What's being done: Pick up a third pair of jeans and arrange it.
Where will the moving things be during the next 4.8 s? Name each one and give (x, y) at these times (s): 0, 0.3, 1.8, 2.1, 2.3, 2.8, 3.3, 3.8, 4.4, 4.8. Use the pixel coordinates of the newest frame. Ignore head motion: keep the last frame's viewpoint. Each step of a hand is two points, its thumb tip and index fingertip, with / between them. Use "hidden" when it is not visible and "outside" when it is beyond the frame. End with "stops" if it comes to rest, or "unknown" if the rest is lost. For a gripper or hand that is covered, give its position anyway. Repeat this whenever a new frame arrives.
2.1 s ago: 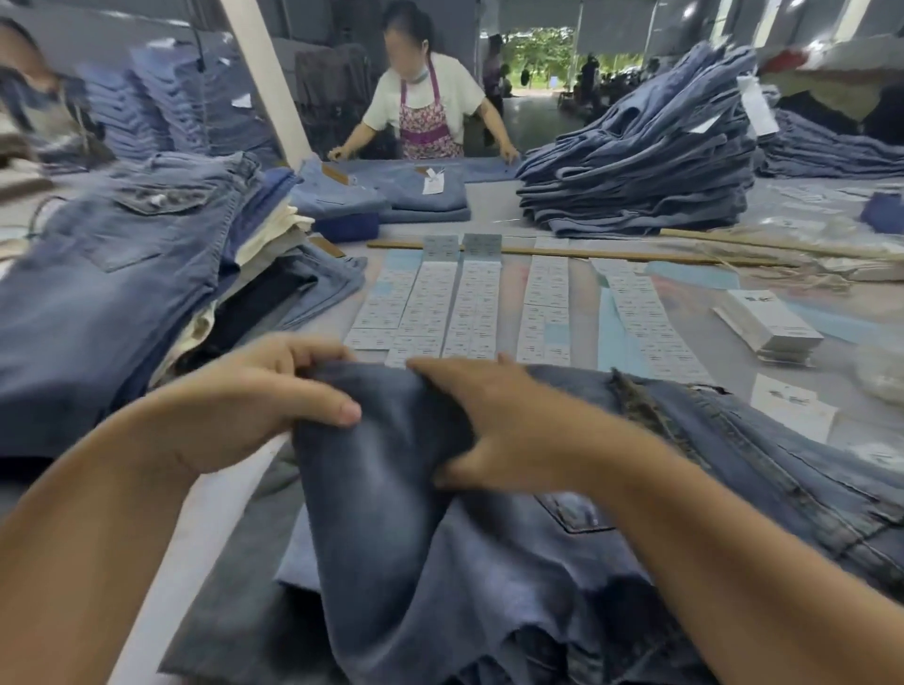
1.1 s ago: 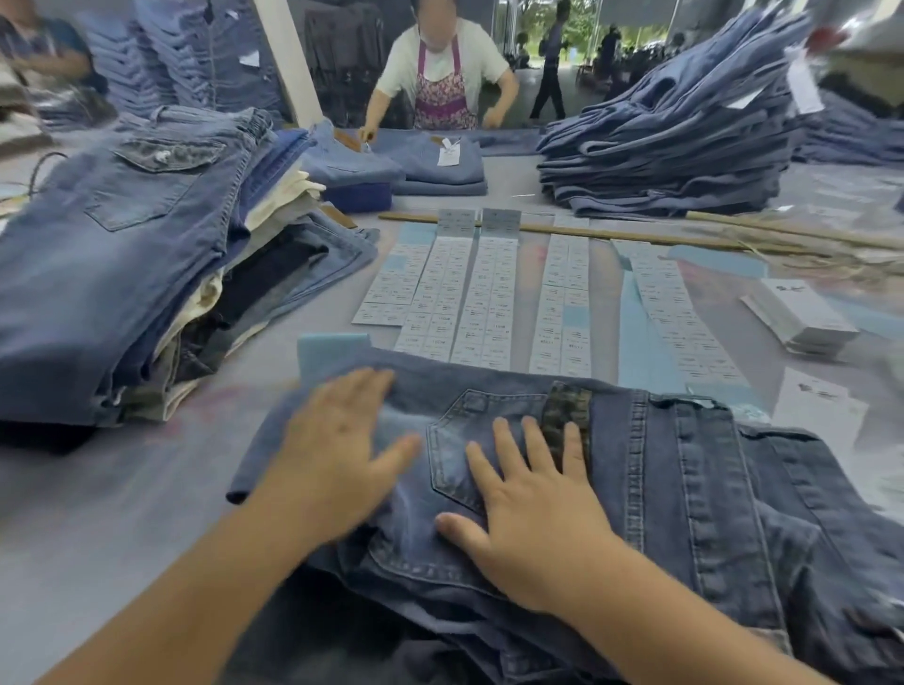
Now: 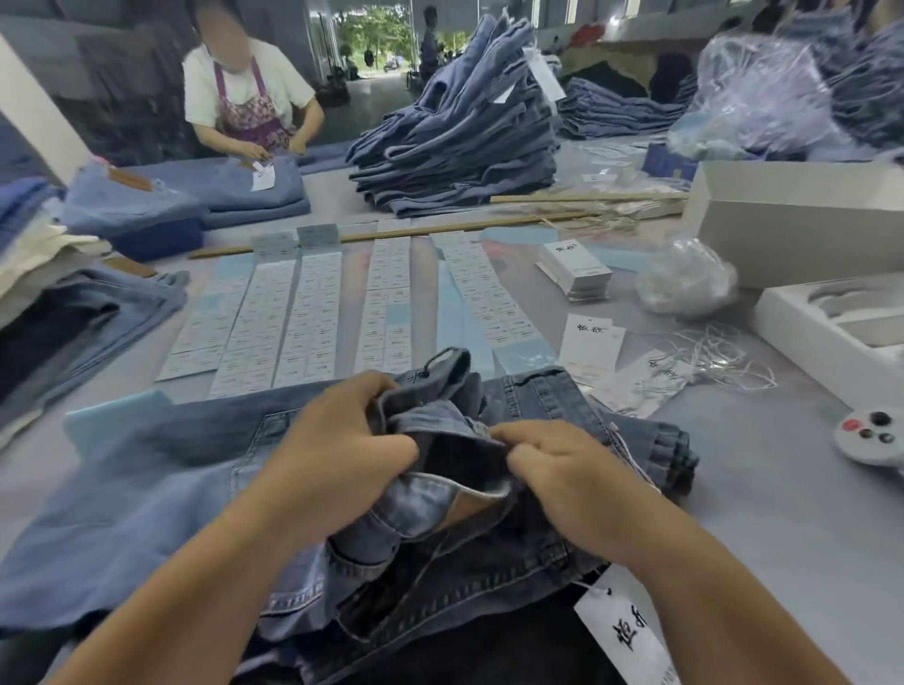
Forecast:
blue jeans with camouflage pocket flap: (304, 501) (295, 494) (286, 492) (298, 490) (318, 489) (318, 485) (324, 479) (326, 485) (328, 492) (317, 496)
left hand: (400, 449)/(413, 417) (325, 399)/(339, 367) (393, 452)/(418, 416) (416, 407)/(420, 399) (480, 430)/(478, 441) (476, 400)/(469, 410) (519, 422)/(487, 389) (544, 529)/(530, 428) (552, 454)/(499, 466) (480, 483)/(474, 483)
right hand: (505, 451)/(492, 488) (483, 355)/(464, 342) (483, 379)/(487, 362) (522, 360)/(526, 359) (521, 414)/(550, 443) (558, 372)/(577, 410) (572, 412)/(566, 367) (583, 460)/(579, 396) (555, 500)/(549, 476) (516, 499)/(559, 451)

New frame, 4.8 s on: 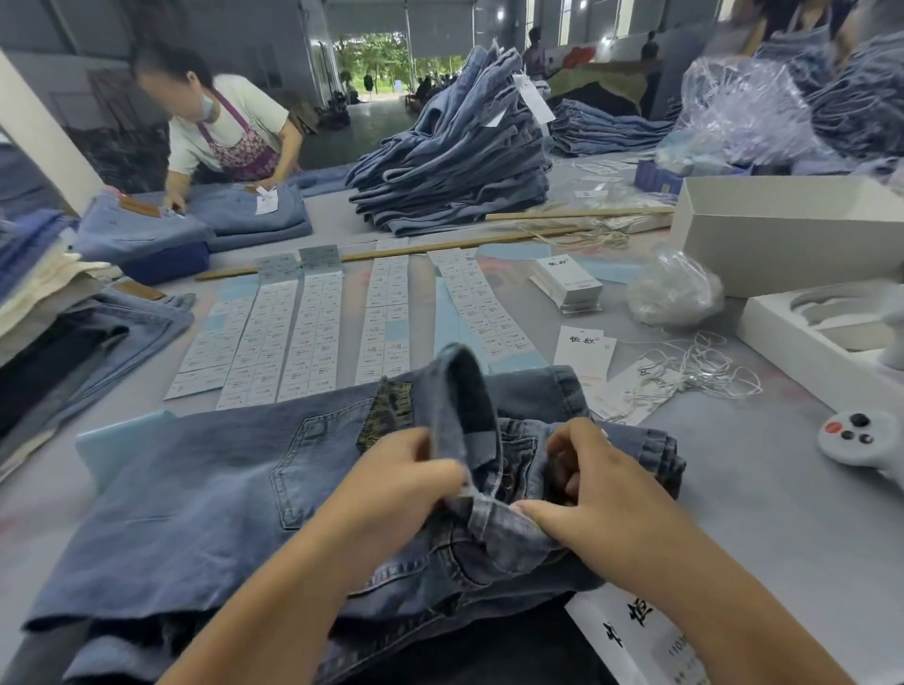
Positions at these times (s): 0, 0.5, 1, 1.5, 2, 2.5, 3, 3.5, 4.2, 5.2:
blue jeans with camouflage pocket flap: (318, 501) (323, 513) (325, 513) (326, 508) (328, 508) (325, 511) (323, 516) (339, 526) (373, 557) (399, 557)
left hand: (471, 487)/(465, 487) (402, 533)/(429, 480) (476, 446)/(440, 441) (388, 451)/(383, 464) (401, 453)/(427, 460) (425, 461)/(430, 470) (441, 434)/(411, 350) (468, 444)/(438, 361) (363, 406)/(336, 430) (253, 422)/(250, 419)
right hand: (505, 501)/(545, 455) (454, 461)/(464, 427) (463, 447)/(462, 474) (461, 434)/(459, 453) (405, 446)/(422, 384) unknown

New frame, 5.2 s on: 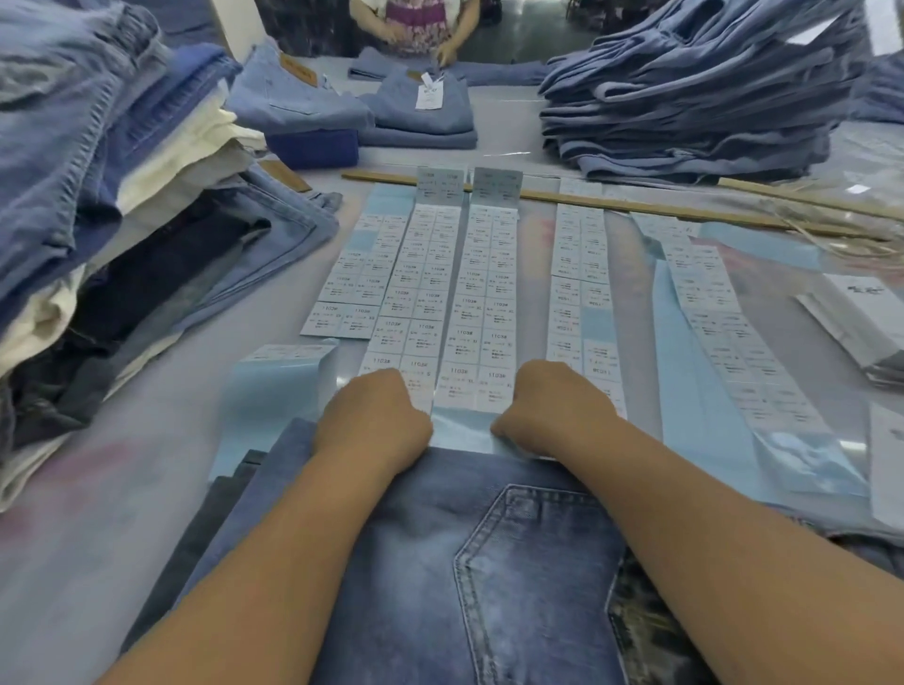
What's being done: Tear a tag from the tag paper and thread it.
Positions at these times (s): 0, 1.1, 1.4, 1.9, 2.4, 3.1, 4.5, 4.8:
short sheet of size stickers: (356, 273) (356, 273) (356, 273) (356, 273) (357, 281) (355, 305) (348, 324) (352, 322)
small size sticker: hidden hidden hidden hidden hidden (368, 352) (372, 368) (368, 378)
left hand: (408, 411)/(403, 404) (361, 423)/(363, 407) (365, 365)/(361, 360) (349, 326)/(351, 324) (372, 339)/(369, 355) (354, 343)/(358, 326) (335, 327)/(299, 295) (342, 335)/(315, 297)
right hand: (518, 416)/(518, 412) (450, 411)/(440, 410) (451, 419)/(444, 410) (388, 350)/(388, 356) (391, 357)/(383, 351) (378, 357)/(372, 341) (372, 341)/(361, 342) (362, 335)/(372, 322)

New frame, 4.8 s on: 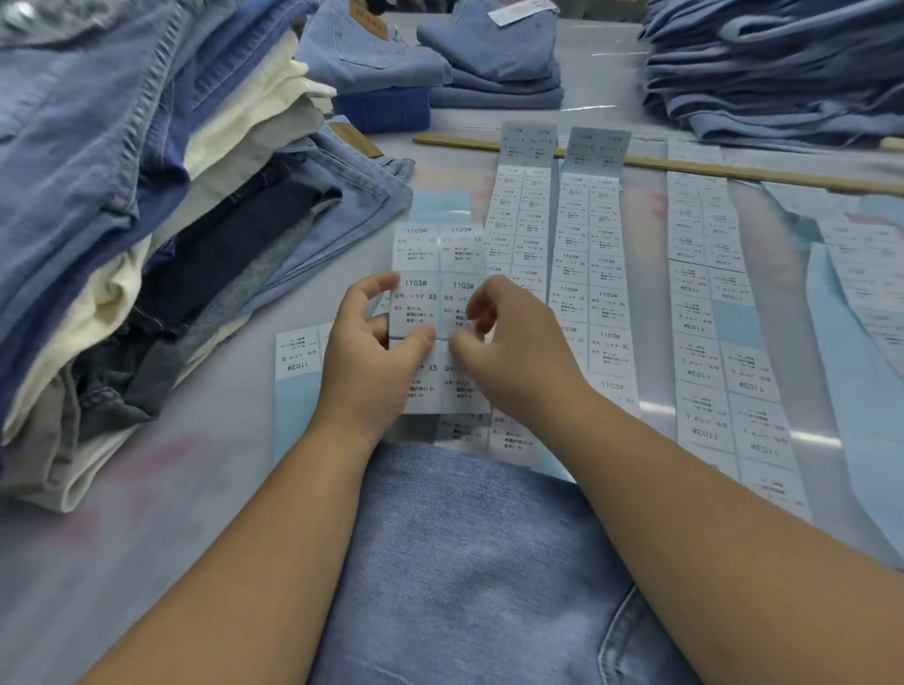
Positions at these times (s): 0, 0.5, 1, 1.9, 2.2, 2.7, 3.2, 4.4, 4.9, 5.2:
short sheet of size stickers: (438, 311) (442, 311) (441, 308) (447, 301) (451, 306) (451, 297) (450, 307) (450, 307) hidden hidden
small size sticker: (460, 381) (456, 388) (454, 378) (466, 359) (487, 354) (487, 306) (752, 359) outside outside outside
left hand: (431, 328)/(402, 281) (433, 331)/(411, 284) (435, 334)/(412, 287) (431, 352)/(448, 318) (439, 351)/(444, 328) (445, 358)/(445, 319) (749, 307)/(724, 391) outside outside outside
right hand: (454, 329)/(467, 313) (443, 336)/(443, 350) (432, 335)/(441, 354) (470, 338)/(467, 354) (498, 322)/(491, 335) (505, 307)/(504, 327) (763, 343)/(780, 376) outside outside outside

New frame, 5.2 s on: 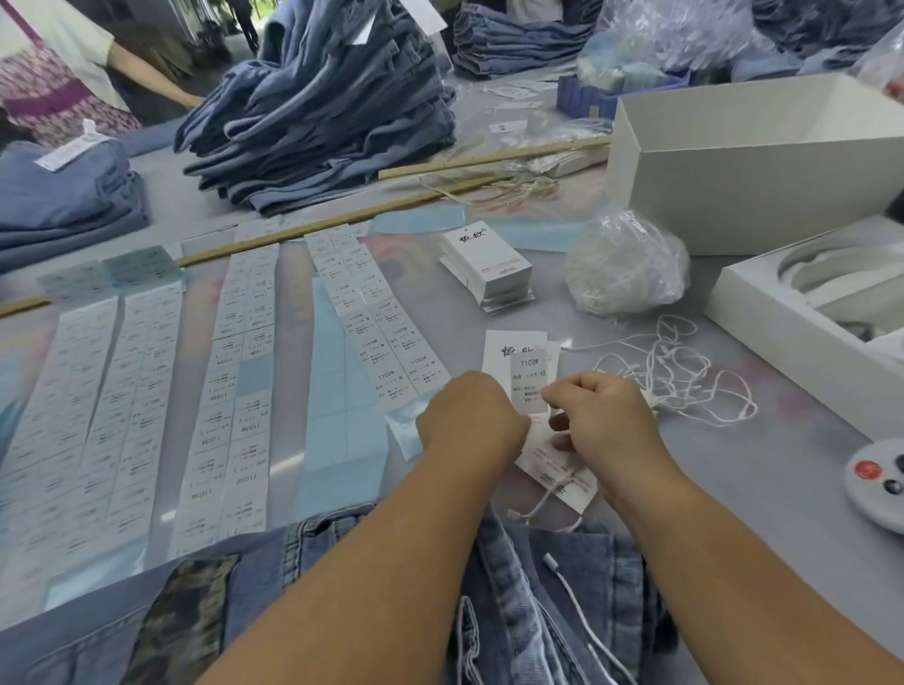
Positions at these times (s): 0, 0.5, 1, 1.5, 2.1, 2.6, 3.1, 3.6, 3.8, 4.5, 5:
small size sticker: (528, 380) (534, 364) (534, 363) (542, 345) (538, 344) (545, 346) (545, 348) (542, 343) (539, 346) (533, 380) (363, 638)
white brand hang tag: (507, 370) (512, 381) (520, 375) (526, 326) (542, 335) (543, 338) (545, 340) (542, 334) (538, 336) (531, 376) (383, 543)
left hand: (516, 414)/(487, 401) (497, 411)/(482, 400) (485, 363)/(484, 393) (496, 362)/(507, 351) (511, 371)/(522, 358) (517, 371)/(529, 359) (524, 361)/(532, 366) (519, 366)/(532, 366) (520, 367)/(535, 366) (523, 337)/(540, 352) (389, 514)/(402, 530)
right hand: (543, 390)/(541, 403) (545, 377)/(545, 385) (541, 379)/(543, 386) (543, 364)/(551, 364) (542, 360)/(539, 364) (553, 363)/(553, 374) (557, 365)/(556, 378) (559, 359)/(576, 350) (555, 360)/(573, 343) (532, 356)/(518, 359) (425, 491)/(458, 423)

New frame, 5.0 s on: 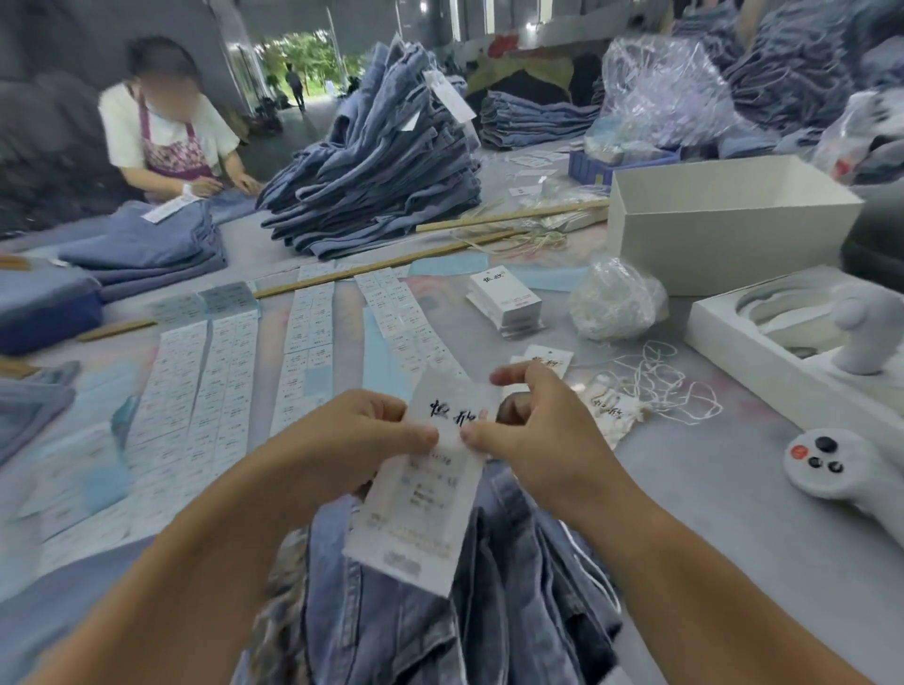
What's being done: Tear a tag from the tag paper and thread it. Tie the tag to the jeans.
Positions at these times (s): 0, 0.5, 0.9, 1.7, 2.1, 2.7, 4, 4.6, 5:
small size sticker: (428, 483) (371, 583) (376, 565) hidden hidden (374, 561) (350, 642) (342, 677) (338, 684)
white brand hang tag: (427, 480) (387, 542) (384, 544) (376, 515) (376, 515) (376, 515) (400, 604) (392, 636) (381, 651)
white tag string: hidden hidden hidden (569, 456) (566, 438) (468, 432) (414, 462) (414, 481) (418, 487)
left hand: (437, 438)/(444, 454) (382, 558)/(377, 515) (378, 537)/(358, 449) (559, 470)/(551, 460) (546, 403)/(549, 405) (459, 409)/(456, 428) (388, 487)/(410, 491) (420, 556)/(438, 530) (400, 530)/(400, 562)
right hand: (461, 427)/(483, 386) (424, 521)/(429, 495) (508, 476)/(492, 487) (580, 448)/(574, 436) (581, 409)/(577, 415) (485, 423)/(463, 366) (375, 466)/(381, 407) (391, 444)/(399, 424) (436, 469)/(429, 419)

